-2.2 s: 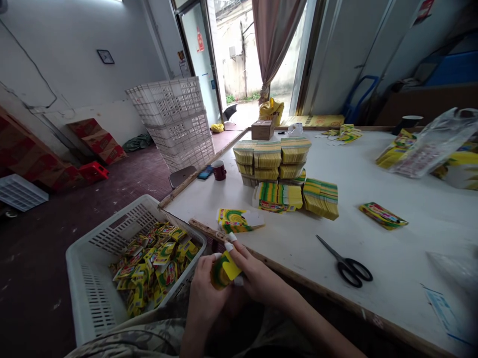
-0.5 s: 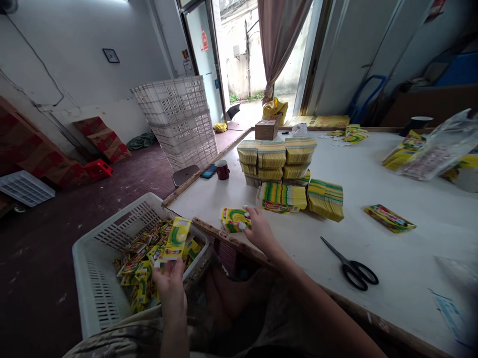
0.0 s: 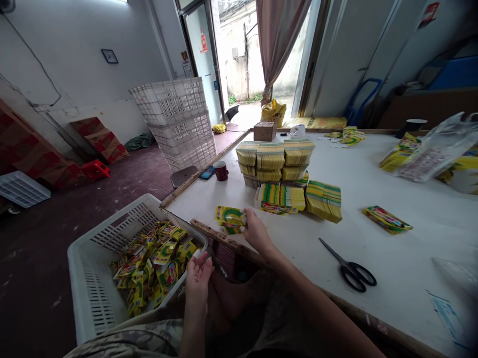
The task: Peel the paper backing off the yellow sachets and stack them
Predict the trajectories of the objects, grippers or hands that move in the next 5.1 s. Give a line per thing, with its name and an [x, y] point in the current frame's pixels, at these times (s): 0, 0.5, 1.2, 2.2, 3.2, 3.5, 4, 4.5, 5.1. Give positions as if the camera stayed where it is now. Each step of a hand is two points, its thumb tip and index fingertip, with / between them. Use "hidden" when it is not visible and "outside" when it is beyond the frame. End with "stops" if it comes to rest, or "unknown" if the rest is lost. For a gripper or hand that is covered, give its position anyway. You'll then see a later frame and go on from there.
yellow printed card packet: [232, 218] [191, 278] [221, 270] [228, 268] [169, 263] [174, 268] stops
yellow printed card packet: hidden [238, 218] [238, 218] [238, 218] [238, 218] [234, 217] [196, 273] [195, 285] [213, 264]
right hand: [245, 228]/[240, 213] [206, 309]/[205, 273] [227, 282]/[219, 274] [237, 274]/[221, 255] [247, 222]/[241, 215] [251, 225]/[244, 211] [224, 279]/[216, 260] [208, 316]/[205, 276] [221, 277]/[218, 262]

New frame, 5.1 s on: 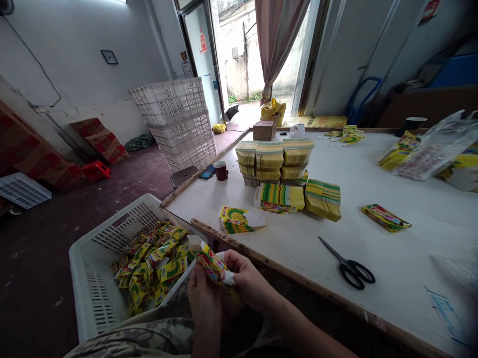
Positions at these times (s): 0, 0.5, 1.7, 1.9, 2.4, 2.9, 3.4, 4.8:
yellow printed card packet: [213, 264] [214, 260] [236, 275] [229, 279] [224, 273] [217, 264] [171, 272] [171, 272]
yellow printed card packet: [238, 218] [238, 218] [238, 218] [238, 218] [238, 218] [238, 218] [234, 216] [221, 270]
left hand: [201, 262]/[204, 257] [201, 260]/[201, 259] [241, 283]/[231, 257] [240, 285]/[228, 255] [229, 284]/[221, 260] [219, 272]/[205, 254] [209, 259]/[193, 249] [228, 284]/[210, 249]
right hand: [221, 276]/[217, 261] [222, 272]/[220, 271] [234, 264]/[227, 244] [231, 284]/[217, 257] [240, 280]/[224, 269] [229, 272]/[227, 237] [248, 225]/[243, 213] [228, 280]/[222, 278]

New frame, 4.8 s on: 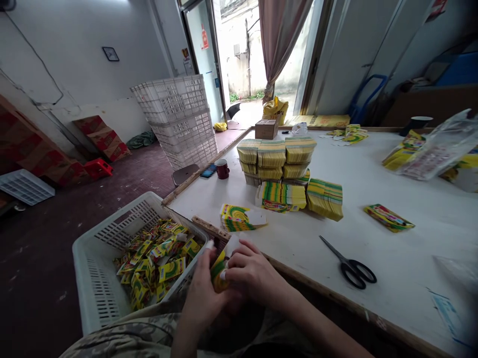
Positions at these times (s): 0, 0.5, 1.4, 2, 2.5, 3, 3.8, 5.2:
yellow printed card packet: [222, 267] [237, 272] [231, 272] hidden hidden hidden hidden hidden
yellow printed card packet: [239, 216] [239, 216] [239, 216] [236, 215] [206, 244] [204, 264] [223, 266] [225, 269]
left hand: [228, 282]/[211, 247] [242, 280]/[230, 253] [235, 284]/[227, 260] [190, 255]/[162, 252] [187, 262]/[188, 245] unknown
right hand: [229, 278]/[223, 276] [232, 262]/[223, 254] [247, 281]/[232, 276] [243, 219]/[242, 213] [228, 257]/[225, 233] [214, 283]/[213, 263] [232, 267]/[226, 240] [238, 278]/[227, 263]

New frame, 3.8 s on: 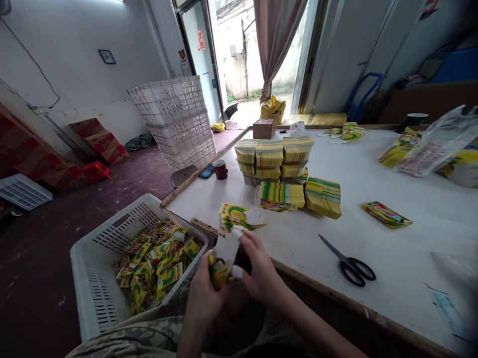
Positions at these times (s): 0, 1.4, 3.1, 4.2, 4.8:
yellow printed card packet: [223, 266] [225, 269] [170, 276] stops
yellow printed card packet: [238, 215] [238, 215] [202, 264] [229, 264] [235, 271]
left hand: [230, 277]/[217, 252] [229, 279]/[221, 257] [185, 266]/[206, 253] [236, 272]/[217, 249] [240, 282]/[231, 253]
right hand: [232, 267]/[226, 241] [238, 278]/[227, 263] [211, 286]/[211, 265] [233, 252]/[229, 239] [234, 252]/[223, 247]

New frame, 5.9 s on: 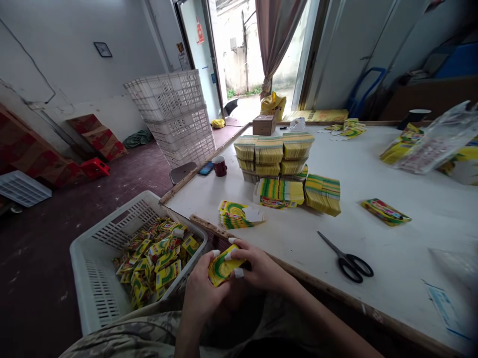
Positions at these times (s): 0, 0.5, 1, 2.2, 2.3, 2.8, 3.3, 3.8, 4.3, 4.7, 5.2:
yellow printed card packet: [237, 212] [237, 212] [237, 212] [237, 212] [237, 212] [237, 212] [237, 212] [237, 212] [233, 211] [211, 225] [194, 267]
left hand: [229, 276]/[218, 253] [229, 274]/[217, 252] [209, 257]/[198, 249] [207, 256]/[197, 248] [207, 256]/[196, 248] [207, 256]/[197, 249] [234, 277]/[223, 254] [226, 270]/[215, 250] [196, 254]/[177, 246] [196, 256]/[192, 244] unknown
right hand: [236, 273]/[226, 262] [231, 277]/[226, 260] [233, 269]/[226, 258] [233, 272]/[225, 256] [232, 277]/[227, 261] [230, 275]/[229, 263] [230, 282]/[229, 273] [223, 269]/[223, 237] [237, 213]/[238, 209] [227, 239]/[227, 221] [206, 294]/[208, 264]

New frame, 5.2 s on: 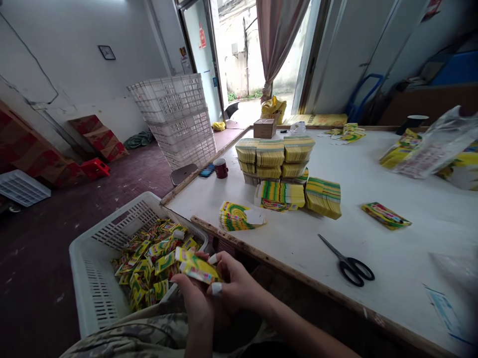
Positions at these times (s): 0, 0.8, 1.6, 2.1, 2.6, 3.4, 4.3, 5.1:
yellow printed card packet: [197, 267] [212, 256] [221, 271] [235, 271] [236, 270] [231, 264] [232, 266] [229, 270]
right hand: [208, 296]/[210, 266] [217, 271]/[220, 260] [234, 269]/[229, 273] [236, 256]/[225, 244] [245, 250]/[225, 250] [235, 261]/[225, 241] [233, 272]/[225, 242] [239, 281]/[229, 276]

